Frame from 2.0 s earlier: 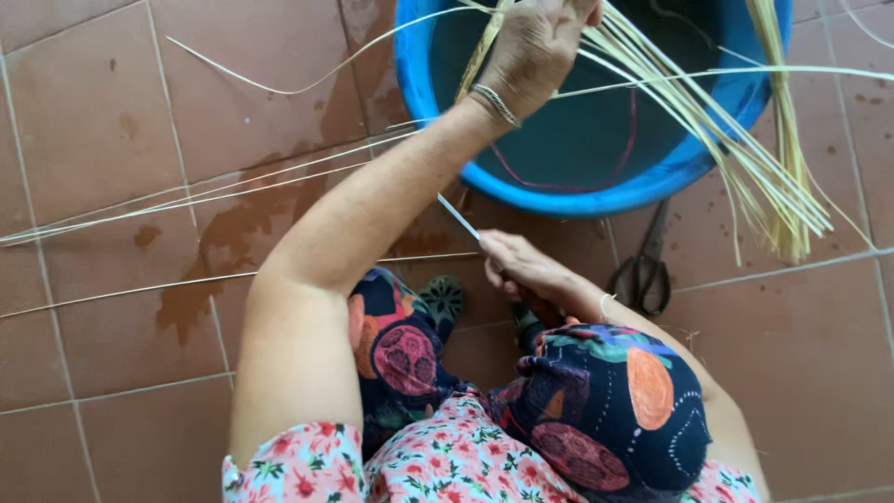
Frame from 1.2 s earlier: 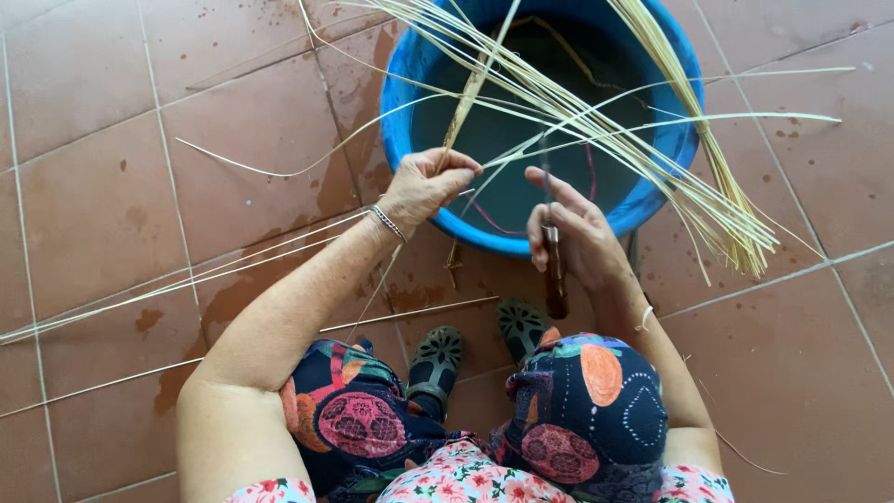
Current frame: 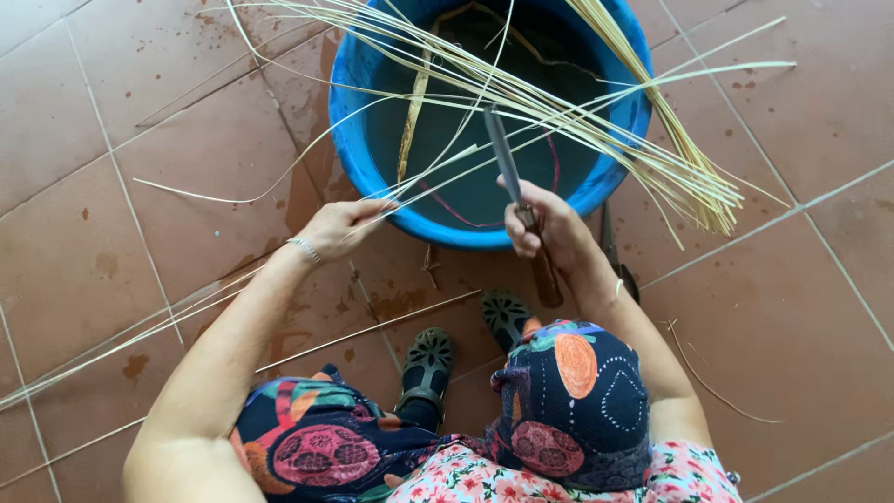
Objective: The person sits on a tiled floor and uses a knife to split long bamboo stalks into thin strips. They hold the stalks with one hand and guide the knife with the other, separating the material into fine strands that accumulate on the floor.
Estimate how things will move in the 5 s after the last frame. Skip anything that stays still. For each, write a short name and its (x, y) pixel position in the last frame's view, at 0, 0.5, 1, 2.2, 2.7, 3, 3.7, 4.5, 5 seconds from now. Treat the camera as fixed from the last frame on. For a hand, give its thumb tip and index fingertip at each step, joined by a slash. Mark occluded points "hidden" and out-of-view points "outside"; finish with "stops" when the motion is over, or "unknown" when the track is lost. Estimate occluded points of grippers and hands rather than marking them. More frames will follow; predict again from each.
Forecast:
wooden-handled knife: (521, 207) (540, 193) (614, 165) (552, 136) (573, 125) (561, 139) (486, 142) (477, 160) (446, 179)
thin split bamboo strip: (447, 182) (499, 193) (553, 135) (469, 97) (378, 60) stops
long pale bamboo strip: (235, 282) (235, 282) (235, 282) (235, 282) (235, 282) (223, 263) (66, 329) (98, 248) (148, 235)
left hand: (382, 223)/(393, 212) (278, 257)/(306, 247) (208, 165)/(221, 158) (242, 134)/(236, 119) (421, 172)/(416, 153) (447, 158)/(444, 149) (403, 146)/(405, 146) (420, 144)/(417, 138) (408, 163)/(408, 161)
right hand: (525, 187)/(497, 182) (553, 176)/(515, 164) (635, 148)/(598, 139) (555, 102)/(531, 121) (578, 94)/(553, 108) (561, 109)/(540, 118) (485, 120)/(455, 69) (489, 129)/(442, 114) (462, 152)/(407, 145)

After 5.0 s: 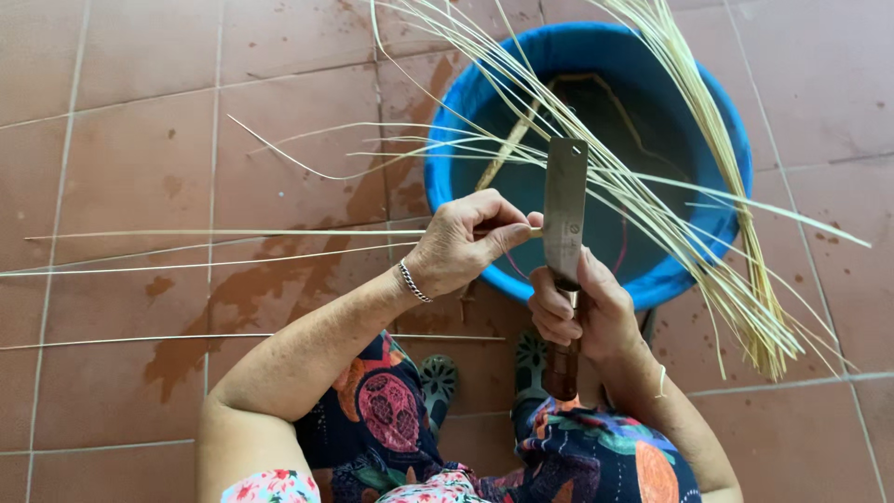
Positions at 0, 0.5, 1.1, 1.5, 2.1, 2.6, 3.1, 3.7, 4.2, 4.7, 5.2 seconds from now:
wooden-handled knife: (563, 265) (568, 272) (562, 273) (557, 273) (592, 266) (567, 272) (581, 275) (535, 281) (599, 239) (595, 217) (546, 248)
long pale bamboo strip: (293, 232) (302, 232) (304, 241) (301, 239) (336, 231) (364, 241) (461, 240) (459, 246) (468, 204) (510, 213) (623, 216)
left hand: (526, 233)/(522, 229) (528, 240)/(524, 236) (529, 244)/(523, 243) (529, 251)/(520, 250) (505, 246)/(504, 250) (501, 245)/(491, 247) (467, 244)/(457, 250) (576, 258)/(571, 234) (405, 96)/(417, 109) (532, 92)/(535, 92) (616, 222)/(612, 179)
right hand: (592, 249)/(534, 219) (596, 255)/(536, 230) (592, 265)/(535, 235) (585, 265)/(534, 243) (620, 257)/(547, 224) (598, 259)/(545, 238) (619, 259)/(563, 229) (539, 244)/(533, 278) (622, 205)/(576, 201) (621, 194)/(579, 179) (545, 220)/(541, 254)

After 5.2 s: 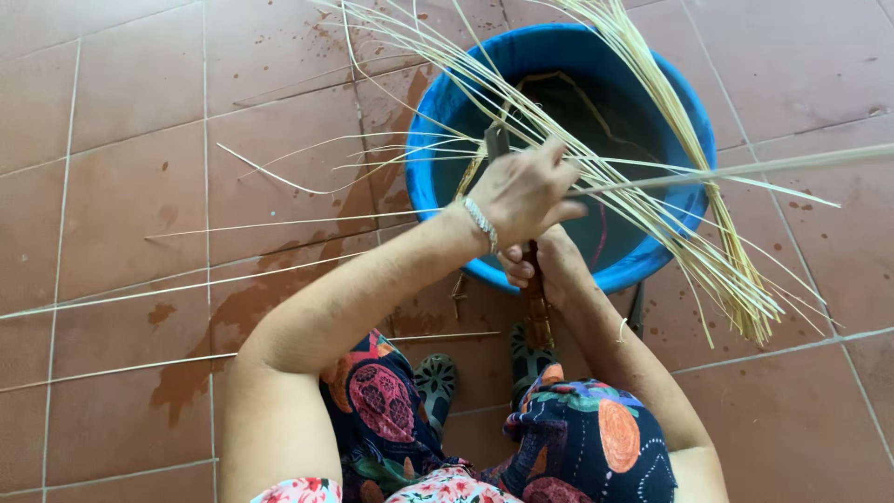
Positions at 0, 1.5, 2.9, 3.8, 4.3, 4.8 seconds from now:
wooden-handled knife: (522, 238) (577, 218) (577, 235) (592, 228) (563, 244) (534, 246)
long pale bamboo strip: (580, 193) (522, 194) (581, 198) (584, 194) (565, 200) (556, 208)
left hand: (585, 205)/(576, 164) (490, 207)/(484, 186) (490, 219)/(486, 227) (466, 212)/(459, 218) (476, 215)/(467, 227) (477, 219)/(458, 229)
right hand: (519, 210)/(518, 243) (607, 181)/(551, 180) (600, 202)/(545, 196) (625, 202)/(561, 187) (581, 210)/(537, 204) (549, 213)/(501, 208)

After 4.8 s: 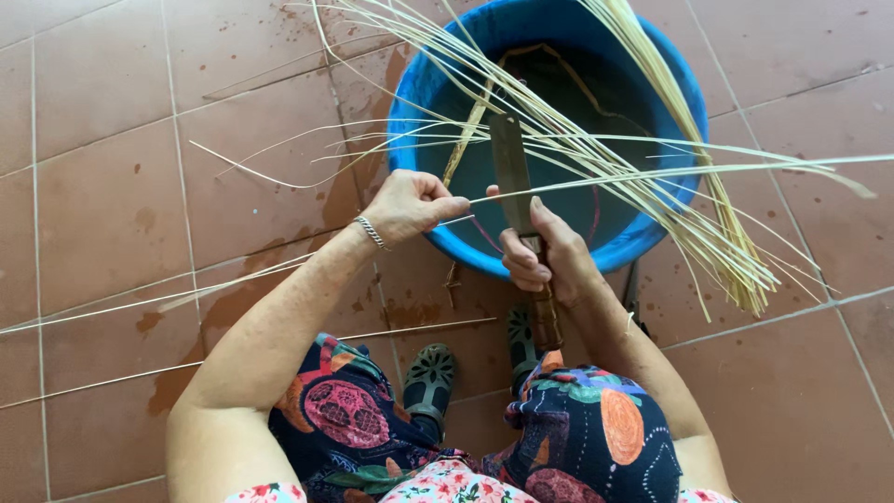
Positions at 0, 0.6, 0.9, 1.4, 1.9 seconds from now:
wooden-handled knife: (524, 231) (505, 252) (507, 260) (540, 240) (555, 243)
long pale bamboo strip: (545, 189) (573, 177) (603, 171) stops
left hand: (464, 204)/(446, 215) (516, 207)/(508, 176) (557, 202)/(544, 191) (577, 178)/(582, 168) (558, 181)/(552, 171)
right hand: (537, 196)/(488, 192) (503, 206)/(498, 244) (493, 227)/(504, 260) (529, 214)/(543, 255) (546, 211)/(541, 227)

